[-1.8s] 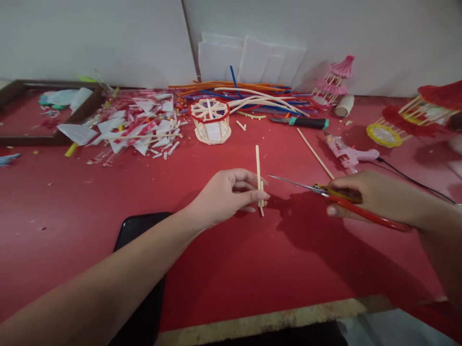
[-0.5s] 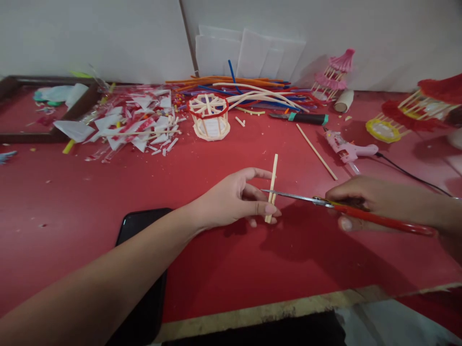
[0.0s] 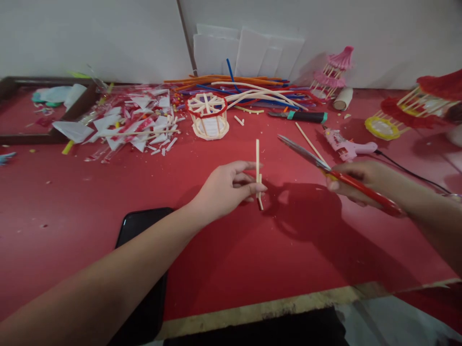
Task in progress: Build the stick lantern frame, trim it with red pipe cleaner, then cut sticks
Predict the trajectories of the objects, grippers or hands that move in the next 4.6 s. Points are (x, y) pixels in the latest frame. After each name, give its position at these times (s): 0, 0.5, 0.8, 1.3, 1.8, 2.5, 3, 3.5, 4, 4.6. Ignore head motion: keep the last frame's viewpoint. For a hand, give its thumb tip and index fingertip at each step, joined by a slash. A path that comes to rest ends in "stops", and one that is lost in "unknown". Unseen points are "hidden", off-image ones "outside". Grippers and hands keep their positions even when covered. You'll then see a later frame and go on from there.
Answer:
scissors with red and yellow handles: (332, 173) (309, 183) (307, 184) (300, 183) (302, 187) stops
long wooden stick: (258, 167) (247, 162) (254, 161) (251, 160) (246, 162) (251, 164) (249, 164) (251, 164) stops
short wooden stick piece: (261, 185) (250, 173) (254, 173) (252, 172) (250, 174) (251, 175) (251, 175) (251, 174) (251, 176) hidden
left hand: (268, 188)/(261, 171) (251, 177)/(251, 178) (251, 177)/(252, 179) (250, 176)/(250, 180) (242, 178)/(245, 176) (246, 179)/(249, 179) (243, 179)/(248, 180) (248, 179)/(249, 181) (240, 180)/(247, 175) (247, 180)/(243, 170)
right hand: (319, 187)/(337, 194) (297, 195)/(317, 197) (298, 196)/(319, 199) (305, 192)/(304, 190) (258, 177)/(252, 179) (252, 181)/(253, 183) (251, 181)/(252, 185) (285, 166)/(275, 164) (257, 176)/(254, 179) (251, 176)/(250, 180)

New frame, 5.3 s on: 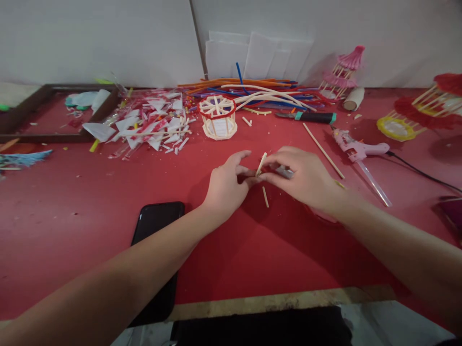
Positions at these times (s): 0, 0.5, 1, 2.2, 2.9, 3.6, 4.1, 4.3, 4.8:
scissors with red and yellow handles: (305, 185) (305, 182) hidden (341, 199) (336, 181) (331, 160) (305, 166) (303, 171) (298, 179)
long wooden stick: (261, 164) (259, 162) (261, 159) (273, 184) (272, 185) (285, 121) (268, 129) (265, 135) (281, 155)
short wooden stick piece: hidden (258, 173) (263, 177) (271, 203) (269, 205) (265, 187) (255, 186) (251, 186) hidden
left hand: (254, 178)/(251, 154) (254, 178)/(258, 164) (263, 182)/(256, 154) (278, 211)/(282, 170) (276, 213)/(283, 173) (269, 192)/(269, 170) (255, 174)/(244, 161) (256, 160)/(251, 159) (266, 173)/(264, 173)
right hand: (265, 174)/(264, 171) (321, 199)/(323, 194) unknown

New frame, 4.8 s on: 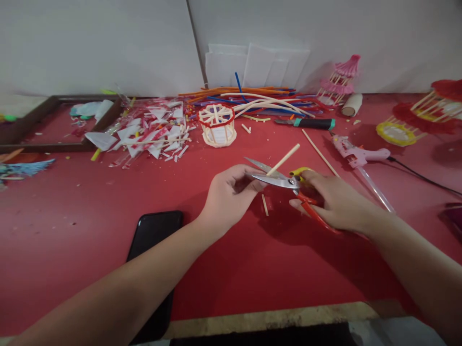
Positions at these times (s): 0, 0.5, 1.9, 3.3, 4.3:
scissors with red and yellow handles: (298, 187) (301, 189) (298, 188) (297, 192) (297, 197)
long wooden stick: (280, 163) (290, 162) (289, 163) (283, 170) (283, 169)
left hand: (265, 182)/(264, 181) (270, 181)/(271, 181) (263, 179)/(273, 181) (272, 184)/(264, 199) (263, 185)/(271, 195)
right hand: (293, 201)/(296, 188) (296, 201)/(306, 197) (292, 200)/(306, 198) (299, 203)/(304, 197) (298, 206)/(306, 206)

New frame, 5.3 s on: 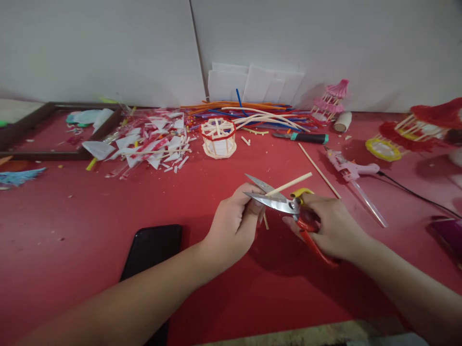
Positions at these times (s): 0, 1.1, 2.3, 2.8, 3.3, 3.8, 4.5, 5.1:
scissors with red and yellow handles: (297, 210) (297, 213) (300, 214) (307, 211) (299, 185) stops
long wooden stick: (285, 186) (285, 182) (288, 181) (288, 178) (274, 175) (282, 212) (283, 214) (287, 209)
left hand: (261, 198)/(265, 211) (266, 204)/(270, 212) (269, 199)/(265, 220) (272, 200)/(263, 215) (257, 190)/(258, 199) (265, 218)/(266, 222) (266, 223)/(268, 227) (272, 224)/(272, 227)
right hand: (292, 219)/(307, 221) (287, 220)/(300, 221) (288, 219)/(303, 220) (295, 226)/(313, 220) (307, 203)/(309, 192) (290, 218)/(284, 214) (293, 223)/(285, 223) (293, 218)/(285, 217)

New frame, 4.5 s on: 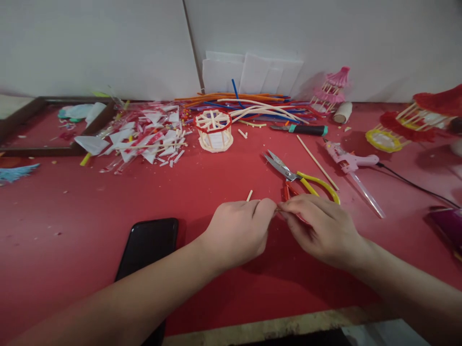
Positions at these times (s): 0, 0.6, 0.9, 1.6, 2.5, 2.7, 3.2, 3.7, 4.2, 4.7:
long wooden stick: (279, 207) (282, 201) (292, 182) (282, 183) (278, 195) (277, 191) (273, 192) stops
left hand: (262, 216)/(264, 219) (268, 216)/(268, 220) (266, 187)/(270, 199) (277, 196)/(273, 193) (275, 194)/(270, 196) (270, 192)/(269, 193) (274, 197)/(274, 195) (274, 198)/(272, 196) (271, 198)/(269, 197) (270, 198)/(268, 197)
right hand: (288, 215)/(281, 215) (289, 210)/(281, 208) (299, 193)/(290, 180) (282, 195)/(280, 182) (277, 196)/(271, 200) (277, 194)/(271, 194) (274, 195)/(270, 200) (273, 195)/(270, 200) (273, 198)/(269, 201) (285, 195)/(276, 195)

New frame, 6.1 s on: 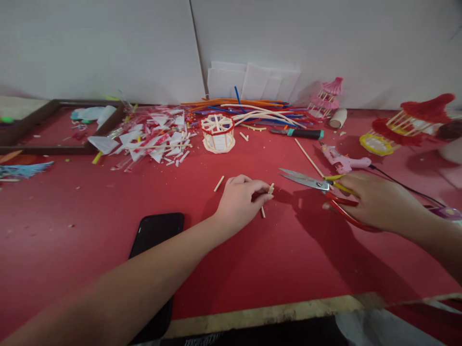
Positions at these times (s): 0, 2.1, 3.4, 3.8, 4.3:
scissors with red and yellow handles: (329, 187) (318, 196) (318, 162) (297, 183) (299, 188)
long wooden stick: (271, 188) (271, 189) (276, 121) (256, 162) (258, 172)
short wooden stick piece: (269, 192) (267, 192) (250, 180) (251, 183) hidden
left hand: (270, 196)/(270, 196) (267, 197)/(268, 198) (245, 185)/(245, 187) (253, 168)/(251, 166) (258, 181)/(252, 182)
right hand: (327, 200)/(339, 194) (323, 199)/(322, 196) (304, 169)/(327, 185) (288, 195)/(315, 197) (291, 198)/(309, 197)

